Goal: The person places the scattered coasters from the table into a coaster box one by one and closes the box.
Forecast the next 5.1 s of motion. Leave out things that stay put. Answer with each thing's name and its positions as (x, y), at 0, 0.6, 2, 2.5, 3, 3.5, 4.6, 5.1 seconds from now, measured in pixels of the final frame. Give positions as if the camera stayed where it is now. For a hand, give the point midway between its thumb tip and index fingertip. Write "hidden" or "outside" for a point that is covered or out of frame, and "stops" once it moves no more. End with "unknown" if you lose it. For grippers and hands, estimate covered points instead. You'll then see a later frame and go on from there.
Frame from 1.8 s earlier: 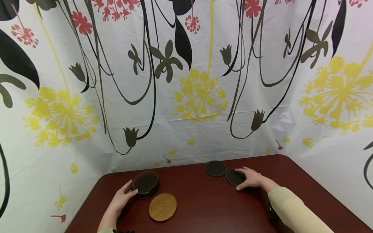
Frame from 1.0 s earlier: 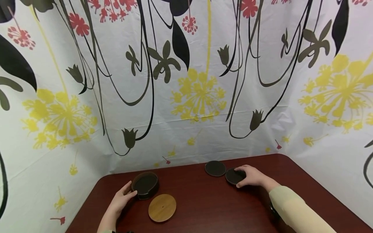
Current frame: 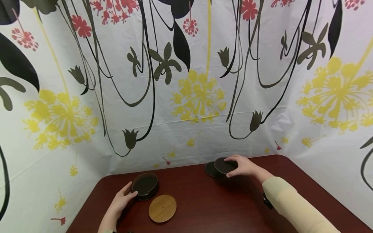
dark round coaster: (226, 166) (206, 169) (163, 176) (154, 178) (149, 181) (145, 183) stops
right hand: (229, 168) (209, 171) (167, 177) (158, 181) (153, 183) (148, 185) (152, 180) (182, 170)

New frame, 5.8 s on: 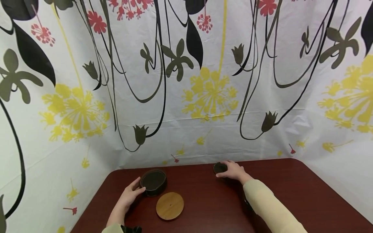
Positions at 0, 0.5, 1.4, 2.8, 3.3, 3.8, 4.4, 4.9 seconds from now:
dark round coaster: (222, 169) (223, 169) (222, 166) (201, 163) (179, 167) (167, 170) (157, 178) (153, 180)
right hand: (222, 169) (224, 172) (224, 168) (203, 164) (183, 168) (171, 172) (161, 180) (157, 183)

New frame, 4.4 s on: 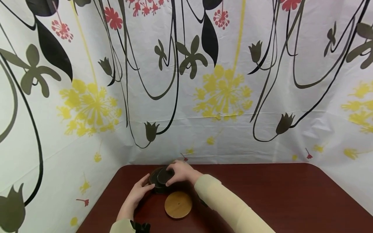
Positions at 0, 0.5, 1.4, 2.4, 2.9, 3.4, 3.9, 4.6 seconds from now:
round wooden lid: (178, 205) (178, 205) (178, 205) (178, 205) (179, 205) (179, 193) (182, 183) (171, 173)
right hand: (170, 178) (166, 181) (173, 180) (178, 206) (180, 207) (182, 196) (185, 186) (174, 176)

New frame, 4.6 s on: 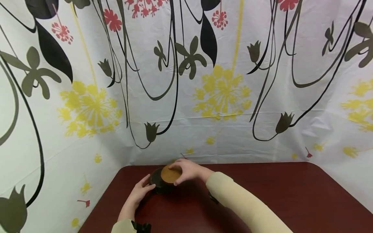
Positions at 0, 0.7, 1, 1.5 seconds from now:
round wooden lid: (172, 173) (163, 176) stops
right hand: (175, 176) (166, 177) stops

